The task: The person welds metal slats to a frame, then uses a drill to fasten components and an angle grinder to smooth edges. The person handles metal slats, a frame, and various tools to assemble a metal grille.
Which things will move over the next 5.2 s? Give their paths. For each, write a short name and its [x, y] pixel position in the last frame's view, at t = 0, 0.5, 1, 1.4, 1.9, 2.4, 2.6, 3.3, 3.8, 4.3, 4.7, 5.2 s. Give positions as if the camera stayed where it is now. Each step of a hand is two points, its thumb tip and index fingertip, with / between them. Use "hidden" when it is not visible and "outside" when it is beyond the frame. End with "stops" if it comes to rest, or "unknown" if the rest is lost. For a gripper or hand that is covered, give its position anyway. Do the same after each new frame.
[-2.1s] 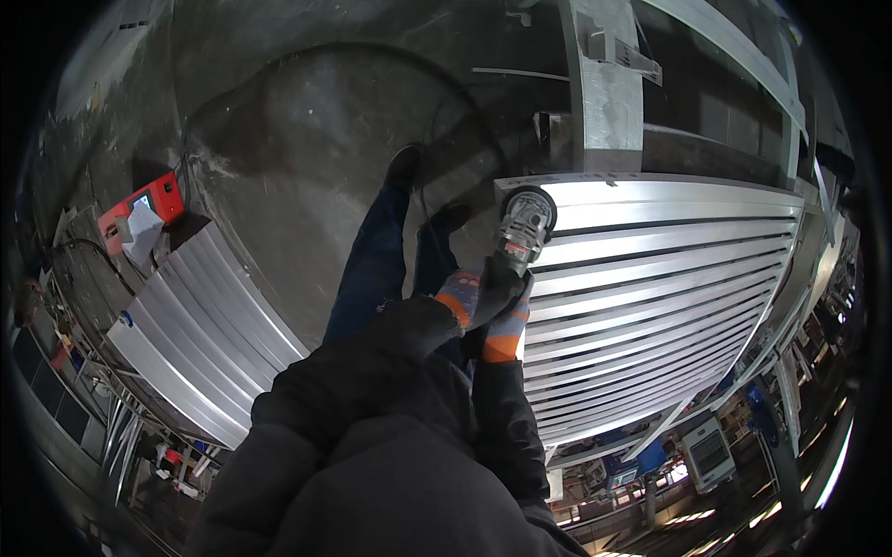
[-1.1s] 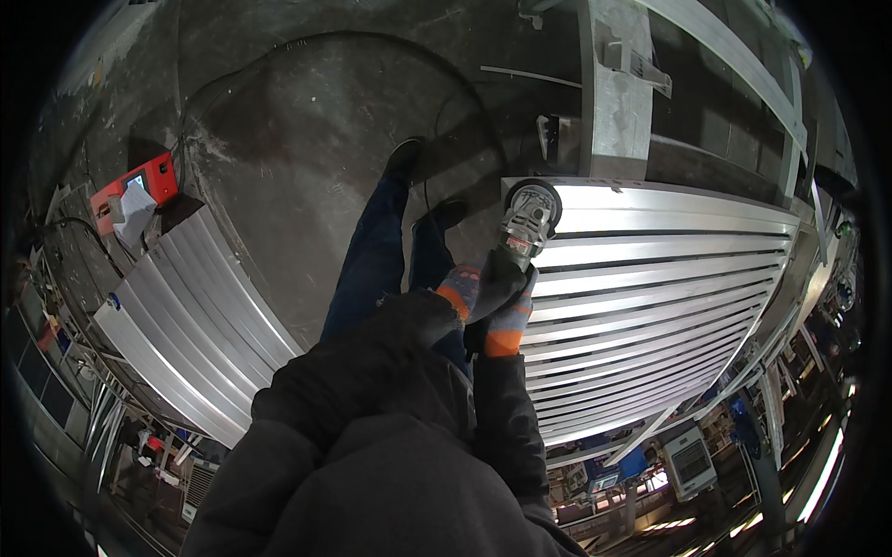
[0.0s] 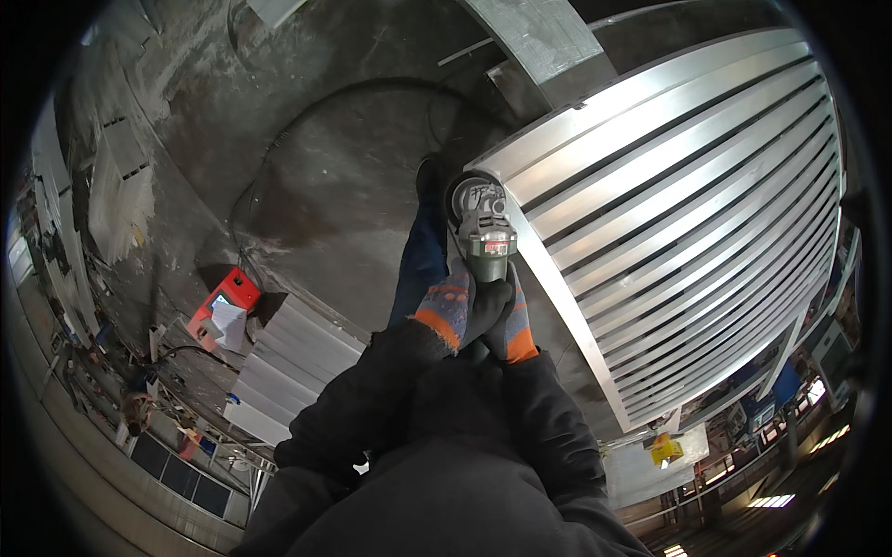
angle grinder: [488, 246] [488, 239] [471, 255] [535, 228] [530, 223] [529, 220] [530, 219] [496, 237] [484, 236] [476, 223] [468, 217] [503, 257]
left hand: [481, 296]/[484, 284] [495, 294]/[480, 270] [480, 300]/[464, 282] [532, 270]/[526, 257] [532, 258]/[528, 248] [531, 251]/[529, 239] [534, 251]/[531, 240] [498, 279]/[487, 268] [458, 277]/[464, 264] [460, 273]/[458, 261] [459, 269]/[452, 249] [493, 297]/[497, 274]
right hand: [458, 303]/[481, 258] [457, 303]/[482, 256] [452, 304]/[465, 265] [504, 275]/[532, 252] [505, 269]/[534, 244] [503, 267]/[531, 238] [501, 269]/[532, 237] [481, 294]/[497, 257] [460, 296]/[490, 250] [454, 292]/[478, 250] [451, 280]/[472, 240] [485, 309]/[499, 281]

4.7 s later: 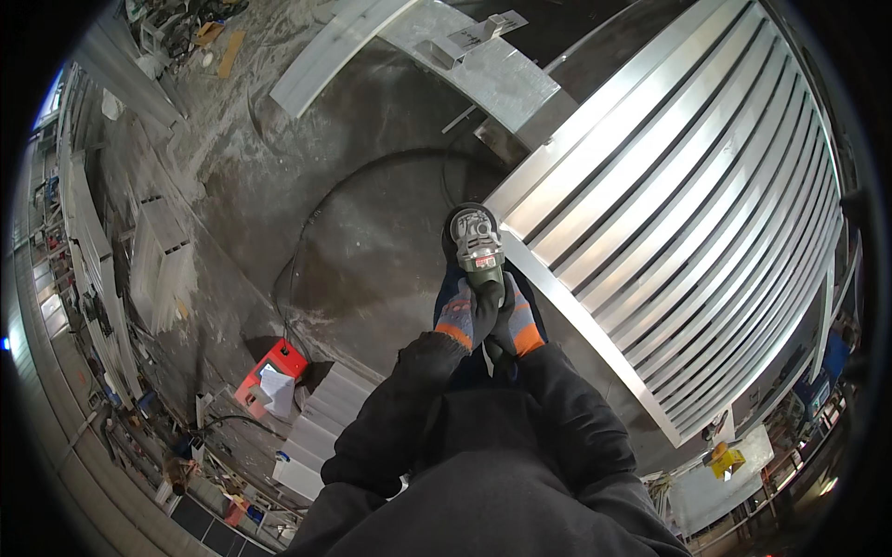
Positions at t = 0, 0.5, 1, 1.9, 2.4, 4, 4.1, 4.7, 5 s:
angle grinder: [482, 260] [516, 288] [615, 371] [632, 450] [641, 451] [646, 462] [646, 462] [639, 436] [631, 424]
left hand: [484, 310]/[475, 292] [515, 327]/[516, 307] [602, 401]/[598, 376] [615, 452]/[615, 441] [617, 452]/[628, 434] [639, 470]/[634, 453] [640, 470]/[634, 455] [632, 450]/[635, 442] [627, 442]/[626, 433]
right hand: [472, 313]/[486, 277] [506, 334]/[516, 309] [592, 374]/[602, 373] [626, 449]/[625, 448] [643, 451]/[642, 449] [643, 459]/[642, 459] [643, 460]/[643, 460] [630, 432]/[634, 437] [619, 426]/[616, 419]

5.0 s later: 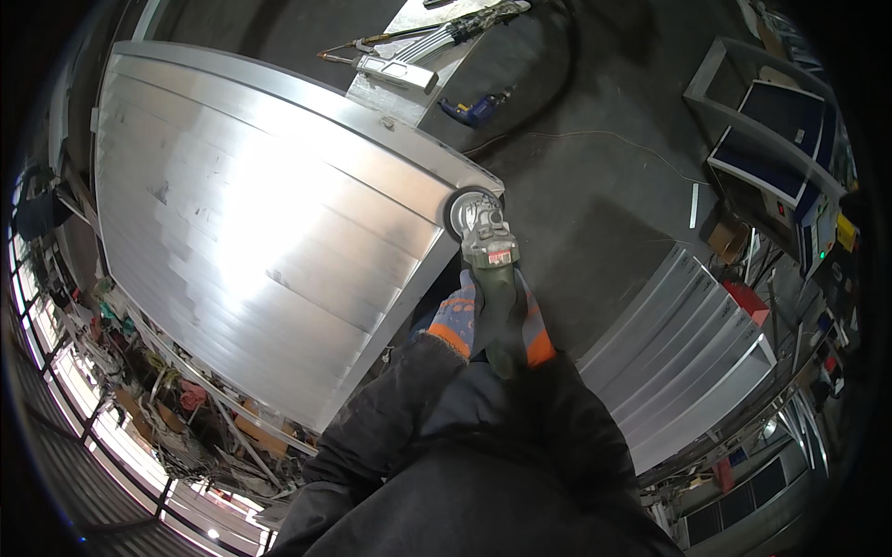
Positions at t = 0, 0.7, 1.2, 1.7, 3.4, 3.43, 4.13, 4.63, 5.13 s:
angle grinder: [492, 255] [490, 248] [493, 257] [501, 246] [361, 464] [359, 470] [314, 462] [268, 427] [268, 427]
left hand: [487, 304]/[484, 293] [497, 299]/[491, 276] [490, 298]/[493, 288] [480, 295]/[475, 275] [439, 449]/[424, 431] [433, 452]/[423, 433] [342, 440]/[341, 435] [307, 404]/[299, 404] [308, 405]/[300, 404]
right hand: [482, 293]/[490, 275] [489, 291]/[508, 282] [482, 286]/[493, 270] [494, 299]/[491, 284] [399, 420]/[391, 409] [394, 430]/[387, 420] [338, 437]/[334, 426] [343, 406]/[353, 406] [361, 416]/[365, 411]

